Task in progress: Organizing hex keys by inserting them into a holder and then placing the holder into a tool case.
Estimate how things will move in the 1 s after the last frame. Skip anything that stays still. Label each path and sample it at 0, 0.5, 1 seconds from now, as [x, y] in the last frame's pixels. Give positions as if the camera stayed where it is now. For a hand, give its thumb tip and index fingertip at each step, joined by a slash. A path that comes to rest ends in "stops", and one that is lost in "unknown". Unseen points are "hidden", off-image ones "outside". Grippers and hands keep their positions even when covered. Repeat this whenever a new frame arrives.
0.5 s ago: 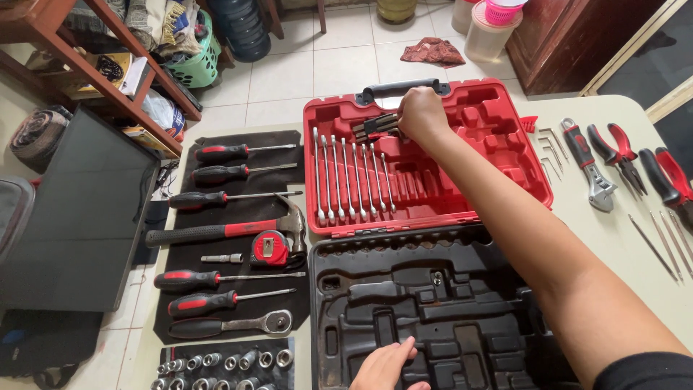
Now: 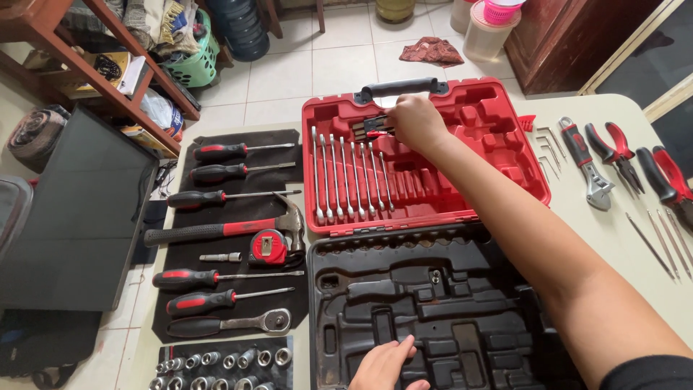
right hand: [389, 115]/[390, 123] [396, 126]/[383, 120] [403, 129]/[379, 123]

